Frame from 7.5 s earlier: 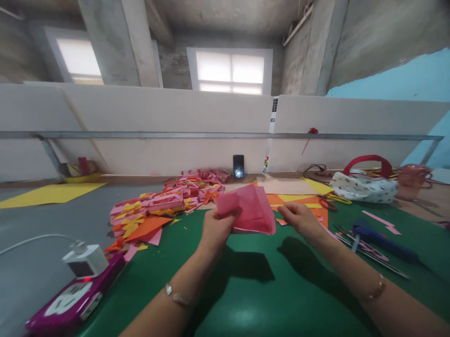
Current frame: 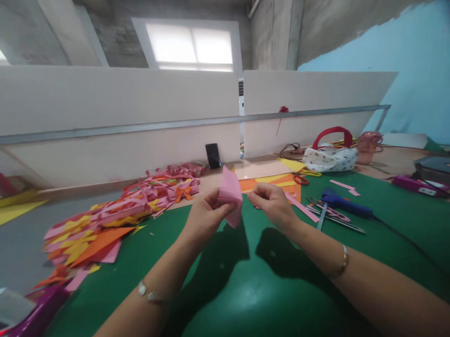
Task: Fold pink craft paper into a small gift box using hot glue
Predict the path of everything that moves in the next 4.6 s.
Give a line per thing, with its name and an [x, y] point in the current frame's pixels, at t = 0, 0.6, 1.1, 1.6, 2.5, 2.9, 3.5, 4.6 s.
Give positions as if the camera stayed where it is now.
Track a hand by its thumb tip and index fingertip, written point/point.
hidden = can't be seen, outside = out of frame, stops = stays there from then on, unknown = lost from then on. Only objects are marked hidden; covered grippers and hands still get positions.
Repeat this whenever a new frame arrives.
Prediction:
folded pink craft paper: [231, 195] [233, 198] [231, 193] [232, 196] [230, 190] [228, 189] [229, 185] [227, 180]
left hand: [238, 206]/[237, 199] [246, 218]/[243, 214] [239, 218]/[240, 212] [239, 225]/[242, 221] [236, 217]/[236, 212] [235, 216]/[234, 215] [238, 209]/[233, 208] [238, 206]/[231, 202]
right hand: [247, 193]/[256, 205] [241, 202]/[250, 212] [240, 206]/[246, 213] [239, 210]/[247, 216] [243, 210]/[251, 218] [245, 208]/[246, 214] [245, 205]/[246, 213] [245, 209]/[245, 213]

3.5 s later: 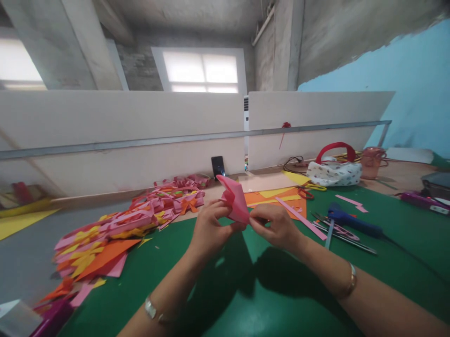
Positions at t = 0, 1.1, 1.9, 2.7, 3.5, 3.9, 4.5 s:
folded pink craft paper: [236, 199] [234, 194] [229, 213] [234, 224] [240, 233] [244, 228] [239, 221]
left hand: [245, 224]/[240, 223] [244, 221]/[238, 217] [226, 224]/[242, 221] [233, 219]/[240, 201] [247, 227]/[241, 231] [244, 222]/[238, 231] [246, 218]/[244, 217]
right hand: [251, 220]/[252, 228] [252, 224]/[252, 228] [257, 229]/[252, 232] [255, 232]/[251, 236] [256, 232]/[252, 235] [252, 226]/[250, 229] [250, 217]/[247, 214]

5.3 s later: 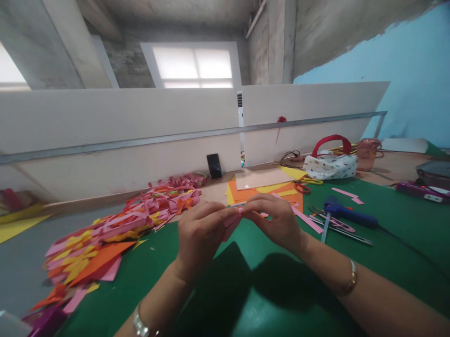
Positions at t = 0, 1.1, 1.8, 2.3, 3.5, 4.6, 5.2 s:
left hand: [235, 216]/[238, 213] [240, 217]/[236, 209] [226, 213]/[231, 201] [232, 215]/[233, 204] [230, 216]/[230, 199] [235, 218]/[229, 189] [229, 214]/[231, 192]
right hand: [245, 214]/[240, 213] [242, 224]/[240, 216] [246, 212]/[243, 209] [246, 214]/[243, 212] [244, 216]/[245, 213] stops

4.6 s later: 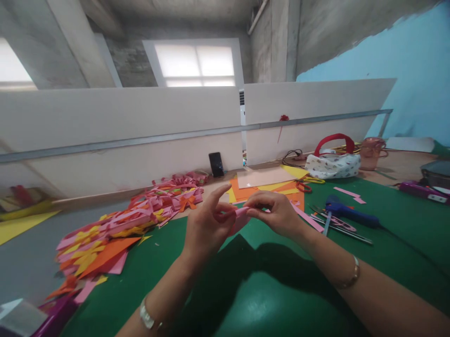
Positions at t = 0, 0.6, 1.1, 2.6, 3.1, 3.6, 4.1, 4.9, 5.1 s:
folded pink craft paper: [239, 219] [237, 220] [242, 222] [252, 226] [253, 227] [255, 229] [257, 233] [256, 229] [255, 229]
blue hot glue gun: [348, 212] [348, 212] [340, 207] [313, 252] [315, 250] [311, 265] [311, 261] [337, 225] [330, 218]
left hand: [236, 216]/[231, 188] [231, 212]/[233, 191] [244, 217]/[244, 194] [256, 227]/[271, 207] [254, 227]/[272, 209] [255, 228]/[272, 209] [261, 232]/[274, 211] [248, 222]/[260, 202] [248, 220]/[254, 198]
right hand: [245, 212]/[244, 211] [244, 215]/[240, 208] [348, 206]/[335, 202] [314, 276]/[307, 273] [316, 271]/[309, 269] [315, 292]/[308, 288] [312, 287]/[307, 287] [336, 239]/[333, 239] [337, 223]/[329, 209]

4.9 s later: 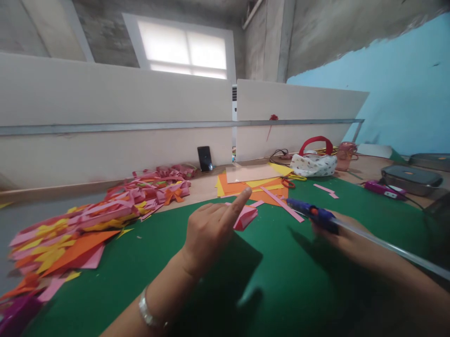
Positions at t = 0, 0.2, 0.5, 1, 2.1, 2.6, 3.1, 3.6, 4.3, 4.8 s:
folded pink craft paper: [245, 217] [244, 218] [244, 216] [245, 215] [248, 216] [248, 218] [247, 223] [248, 223] [240, 225] [249, 223]
left hand: [237, 211]/[250, 192] [237, 210]/[244, 189] [238, 210]/[240, 190] [238, 212]/[242, 213] [247, 218]/[249, 219] [242, 215]/[248, 219] [244, 217]/[250, 222] [249, 222]/[251, 227] [244, 218]/[241, 227] [238, 217]/[240, 225]
right hand: [313, 226]/[311, 227] [314, 214]/[309, 202] [262, 209]/[255, 200] [255, 218]/[248, 208] [255, 216]/[254, 212] [258, 214]/[253, 215] [262, 217]/[258, 226] [257, 218]/[251, 221] [251, 218]/[244, 215] [277, 190]/[276, 198]

